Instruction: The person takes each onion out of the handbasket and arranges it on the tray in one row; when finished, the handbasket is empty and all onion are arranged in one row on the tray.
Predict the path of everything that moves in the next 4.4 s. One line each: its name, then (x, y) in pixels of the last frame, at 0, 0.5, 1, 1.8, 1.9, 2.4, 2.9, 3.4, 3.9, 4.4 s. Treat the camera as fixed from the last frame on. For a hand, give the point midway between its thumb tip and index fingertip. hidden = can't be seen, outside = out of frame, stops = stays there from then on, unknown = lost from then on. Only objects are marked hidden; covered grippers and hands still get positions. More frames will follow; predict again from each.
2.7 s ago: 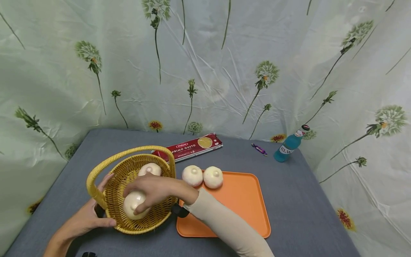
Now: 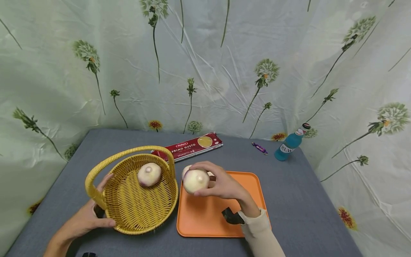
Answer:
white onion with purple tinge: (196, 181) (206, 179) (215, 176) (228, 170) (228, 171) (233, 170) (235, 173) (235, 175) (234, 178) (233, 178)
right hand: (189, 184) (200, 181) (211, 175) (224, 169) (224, 169) (229, 169) (231, 171) (230, 173) stops

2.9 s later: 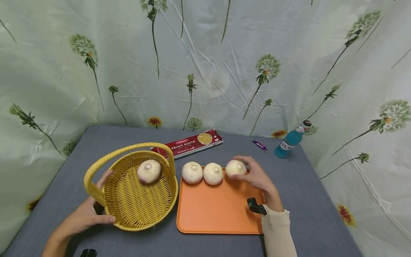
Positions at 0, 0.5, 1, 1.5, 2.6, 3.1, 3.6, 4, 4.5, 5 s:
right hand: (231, 169) (230, 171) (229, 173) (228, 173) (229, 169) (219, 169) (207, 170) (194, 175) (174, 183) (161, 187)

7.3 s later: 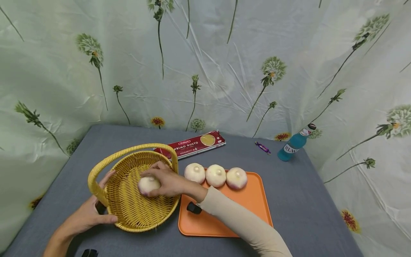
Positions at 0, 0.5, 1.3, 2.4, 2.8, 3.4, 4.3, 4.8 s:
white onion with purple tinge: (150, 185) (149, 189) (149, 190) (155, 192) (159, 192) (173, 196) (209, 185) (225, 184)
right hand: (140, 186) (139, 191) (139, 193) (143, 195) (148, 195) (160, 200) (198, 187) (215, 185)

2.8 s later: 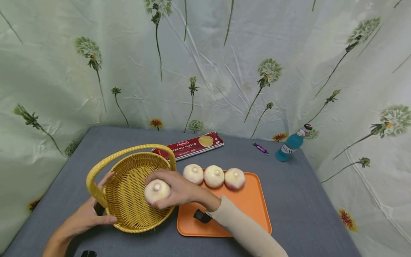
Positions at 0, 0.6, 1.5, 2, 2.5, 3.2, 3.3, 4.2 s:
white onion with purple tinge: (157, 193) (171, 196) (207, 185) (222, 184) (238, 182) (254, 176) (256, 177) (259, 179)
right hand: (146, 196) (158, 200) (196, 187) (213, 185) (229, 181) (247, 175) (249, 174) (253, 176)

